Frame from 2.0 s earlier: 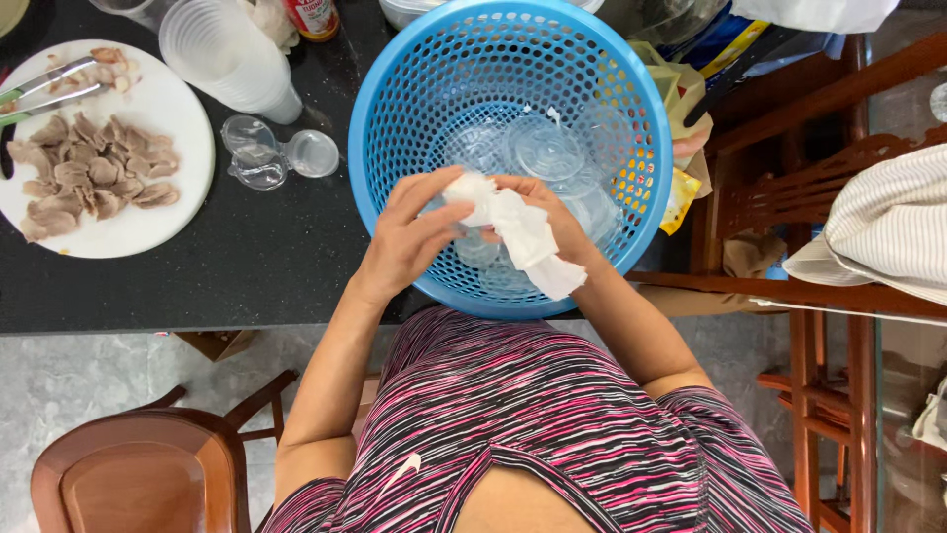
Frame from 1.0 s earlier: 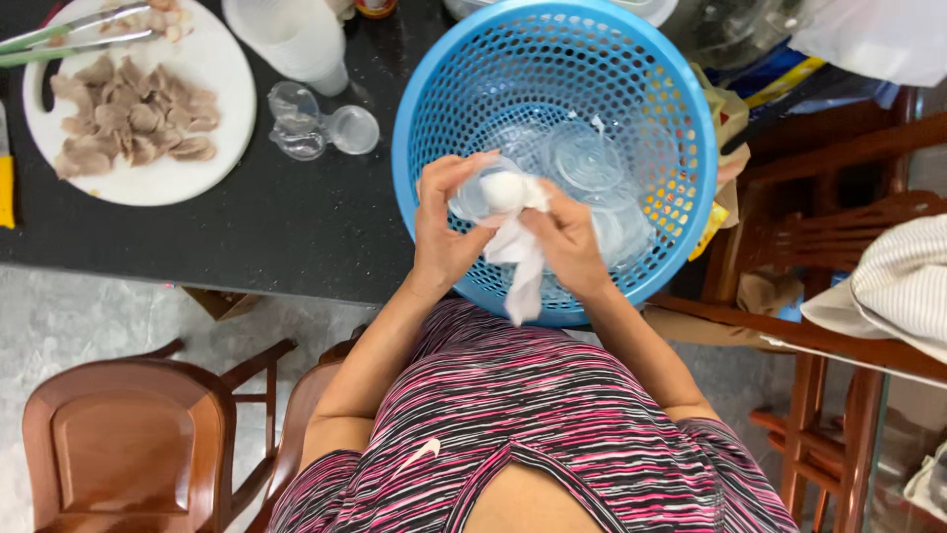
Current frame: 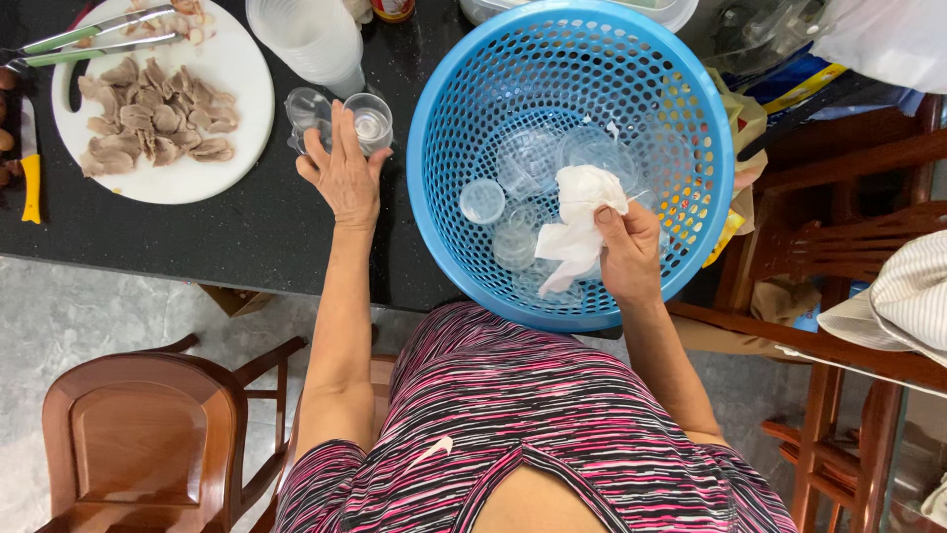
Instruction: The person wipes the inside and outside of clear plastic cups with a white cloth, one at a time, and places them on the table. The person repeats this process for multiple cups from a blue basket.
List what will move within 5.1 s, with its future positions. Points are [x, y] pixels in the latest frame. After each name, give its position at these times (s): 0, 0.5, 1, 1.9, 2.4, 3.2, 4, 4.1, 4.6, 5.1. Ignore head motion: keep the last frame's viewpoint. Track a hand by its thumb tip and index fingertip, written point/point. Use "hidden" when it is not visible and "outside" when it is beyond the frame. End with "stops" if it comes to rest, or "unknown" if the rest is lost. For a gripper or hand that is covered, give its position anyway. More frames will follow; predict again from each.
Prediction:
white wiping cloth: [582, 219] [593, 212] [589, 214] [588, 212] [543, 217] [532, 238] [546, 193] [560, 192] [574, 209] [529, 268]
small clear plastic cup: [481, 200] [481, 200] [486, 189] [500, 198] [524, 199] [524, 211] [508, 172] [524, 178] [536, 214] [516, 245]
left hand: [389, 150]/[346, 113] [429, 160]/[413, 148] [471, 207]/[474, 211] [495, 192]/[494, 193] [518, 210]/[527, 188] [530, 241]/[532, 190] [522, 210]/[526, 198] [523, 222]/[531, 218] [539, 250]/[549, 242] [500, 230]/[534, 224]
right hand: [605, 212]/[589, 198] [616, 207]/[602, 190] [613, 211]/[598, 191] [606, 204]/[601, 174] [536, 237]/[533, 204] [531, 238]/[520, 219] [538, 222]/[551, 178] [542, 215]/[565, 158] [567, 210]/[561, 186] [518, 273]/[522, 248]

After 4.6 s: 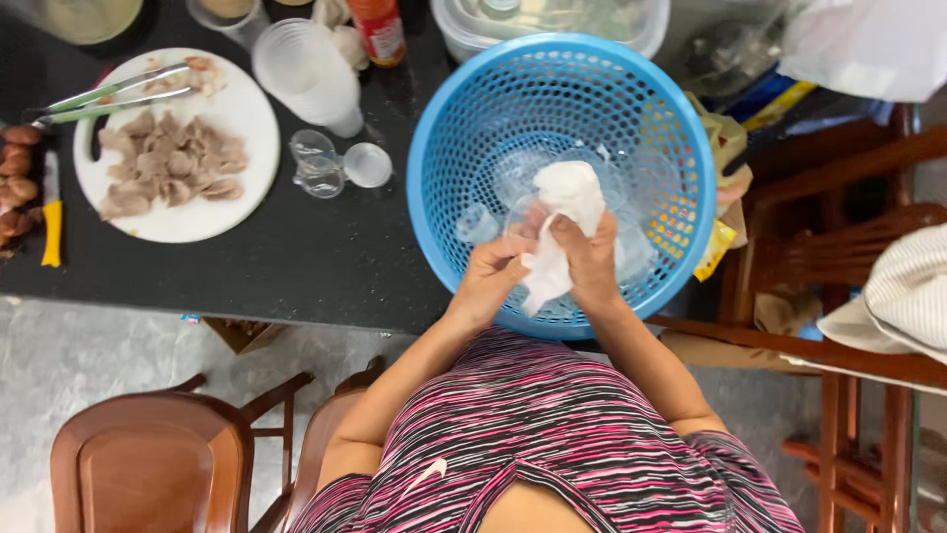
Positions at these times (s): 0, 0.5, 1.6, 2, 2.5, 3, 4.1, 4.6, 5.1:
white wiping cloth: [562, 219] [520, 274] [563, 245] [586, 241] [591, 242] [578, 235] [521, 238] [532, 267] [495, 257]
small clear plastic cup: [527, 225] [507, 257] [362, 151] [370, 161] stops
small clear plastic cup: [475, 224] [475, 224] [475, 224] [475, 224] [488, 218] [499, 220] [501, 210] [495, 256] [467, 245]
left hand: [531, 260]/[541, 252] [494, 242]/[526, 236] [385, 178]/[349, 132] [390, 169]/[368, 143] [471, 225]/[473, 226] [488, 225]/[484, 224] [472, 211]/[483, 219] [484, 247]/[492, 231] [461, 235]/[477, 220]
right hand: [555, 220]/[549, 198] [510, 280]/[512, 255] [560, 249]/[564, 214] [577, 245]/[592, 212] [585, 246]/[596, 213] [569, 243]/[582, 203] [531, 249]/[513, 237] [527, 270]/[520, 248] [515, 281]/[499, 246]

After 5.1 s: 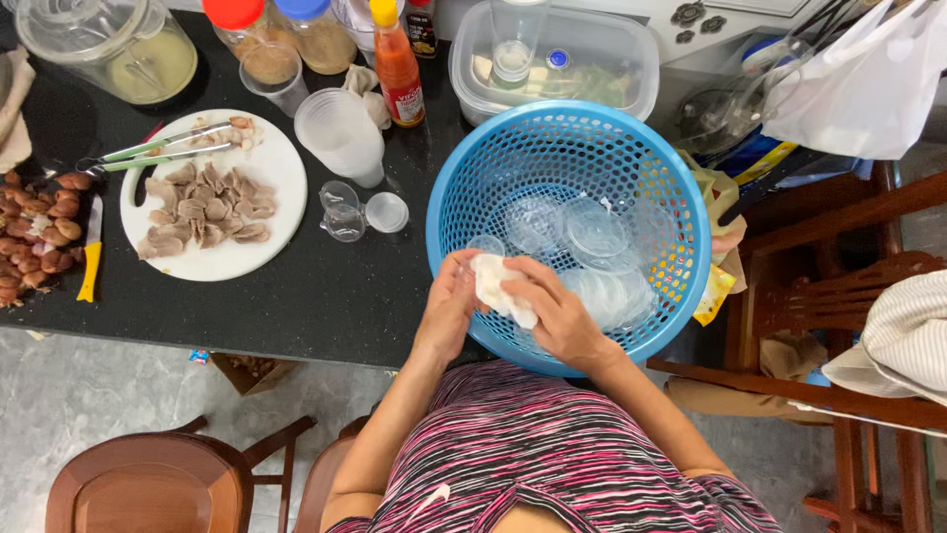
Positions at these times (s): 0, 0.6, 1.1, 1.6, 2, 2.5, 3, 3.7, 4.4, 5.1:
white wiping cloth: [500, 287] [539, 304] [571, 272] [534, 290] [553, 285] [561, 284] [570, 278] [582, 266] [530, 245] [553, 289]
small clear plastic cup: [473, 277] [520, 296] [478, 302] [500, 288] [418, 227] [385, 195] [389, 188] stops
small clear plastic cup: [485, 249] [485, 249] [485, 249] [485, 249] [485, 249] [485, 249] [485, 249] [500, 234] [510, 246] [529, 229]
left hand: [469, 268]/[483, 254] [543, 313]/[534, 264] [515, 343]/[489, 289] [532, 325]/[504, 268] [454, 254]/[411, 227] [404, 212]/[373, 185] [411, 208]/[396, 197] [494, 252]/[488, 251] [505, 247]/[505, 254] [516, 250]/[513, 245]
right hand: [519, 310]/[504, 277] [529, 294]/[515, 284] [568, 258]/[559, 236] [524, 310]/[517, 261] [556, 284]/[546, 266] [559, 284]/[555, 267] [569, 278]/[565, 259] [582, 266]/[582, 246] [536, 273]/[523, 248] [560, 269]/[544, 263]

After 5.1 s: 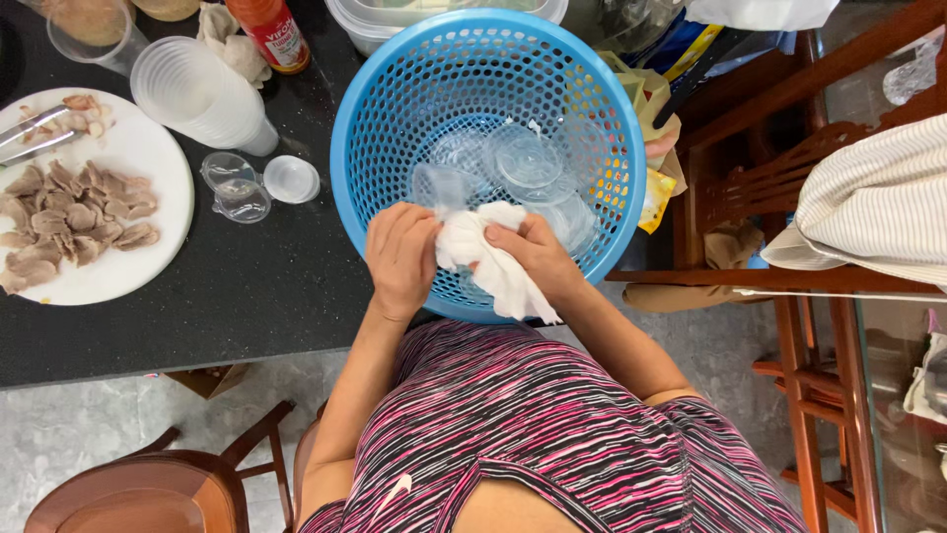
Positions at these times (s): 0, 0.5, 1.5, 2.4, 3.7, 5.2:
white wiping cloth: [488, 255] [464, 247] [505, 250] [524, 239] [469, 219] [460, 252]
small clear plastic cup: [442, 200] [444, 230] [378, 250] [284, 174] stops
small clear plastic cup: hidden hidden hidden [416, 214] [446, 221] [440, 233]
left hand: [436, 223]/[431, 220] [439, 248]/[441, 230] [415, 269]/[385, 239] [309, 192]/[297, 188] [447, 221]/[447, 213] [439, 237]/[430, 208]
right hand: [491, 232]/[474, 228] [464, 257]/[448, 230] [513, 233]/[501, 214] [527, 222]/[515, 206] [470, 234]/[460, 211] [463, 252]/[450, 220]

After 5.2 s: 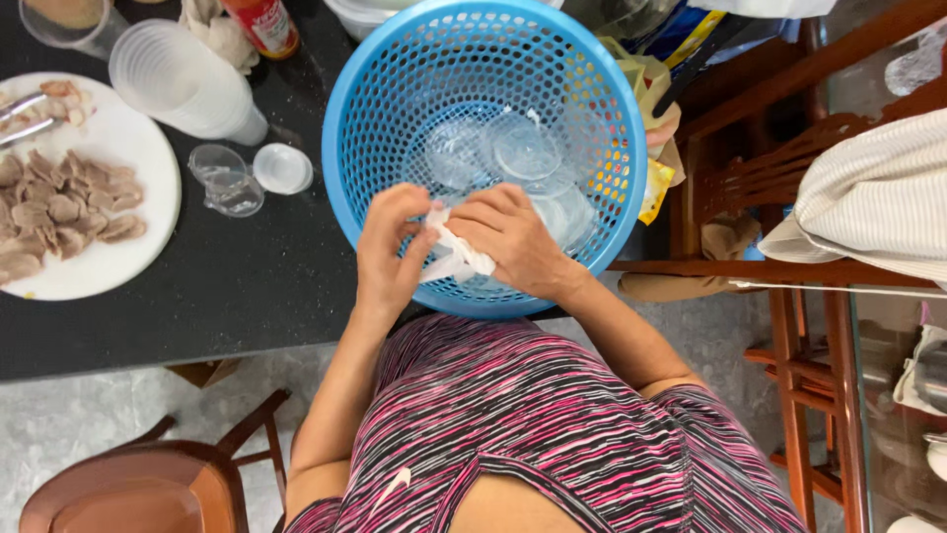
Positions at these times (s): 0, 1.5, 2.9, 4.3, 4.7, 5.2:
white wiping cloth: [454, 249] [567, 196] [646, 192] [481, 249] [529, 215] [455, 227]
small clear plastic cup: [434, 230] [264, 171] [282, 166] stops
small clear plastic cup: hidden [446, 156] [457, 158] [454, 218] [433, 233] [442, 235]
left hand: [433, 233]/[424, 203] [277, 183]/[232, 158] [432, 168]/[425, 161] [469, 233]/[454, 183] [445, 250]/[426, 219] [450, 234]/[458, 215]
right hand: [458, 248]/[444, 216] [555, 181]/[547, 164] [642, 184]/[636, 163] [463, 239]/[454, 220] [500, 188]/[490, 175] [436, 240]/[442, 200]

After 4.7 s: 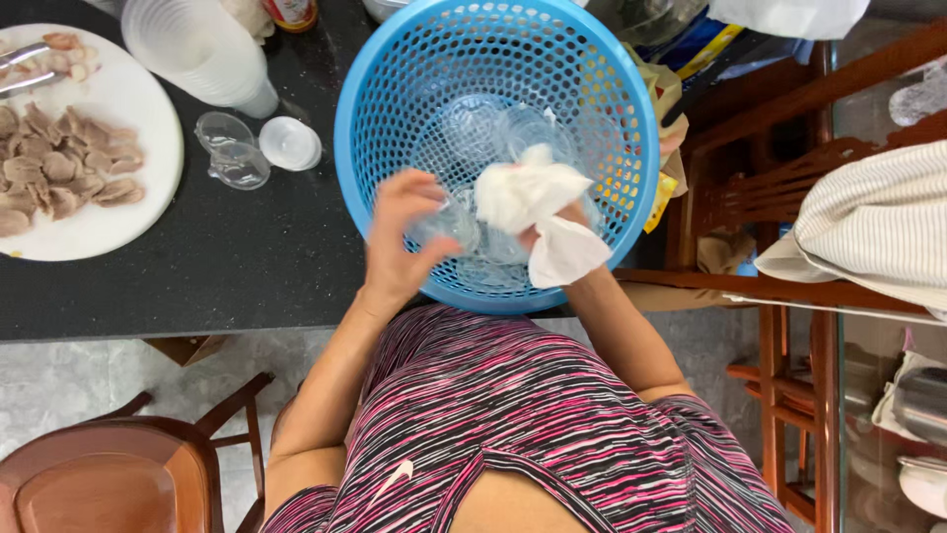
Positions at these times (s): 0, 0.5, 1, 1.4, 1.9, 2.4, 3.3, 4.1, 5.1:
white wiping cloth: [539, 212] [468, 219] [530, 181] [581, 182] [647, 159] [652, 193] [629, 172] [539, 189] [508, 170]
small clear plastic cup: [442, 224] [451, 226] [409, 201] [285, 135] [293, 140] stops
round clear plastic lid: [533, 138] [533, 138] [533, 138] [533, 138] [533, 138] [533, 138] [515, 129] [527, 169] [492, 160]
left hand: [453, 242]/[436, 208] [458, 225]/[467, 207] [414, 229]/[411, 228] [293, 163]/[292, 150] [355, 169]/[346, 152] [496, 150]/[513, 128] [487, 127]/[497, 126] [502, 161]/[521, 150] [458, 158]/[464, 127]
right hand: [512, 183]/[502, 168] [447, 231]/[457, 189] [536, 176]/[527, 147] [585, 171]/[581, 142] [651, 151]/[647, 122] [659, 179]/[656, 153] [635, 162]/[640, 133] [537, 177]/[550, 126] [496, 199]/[520, 136]

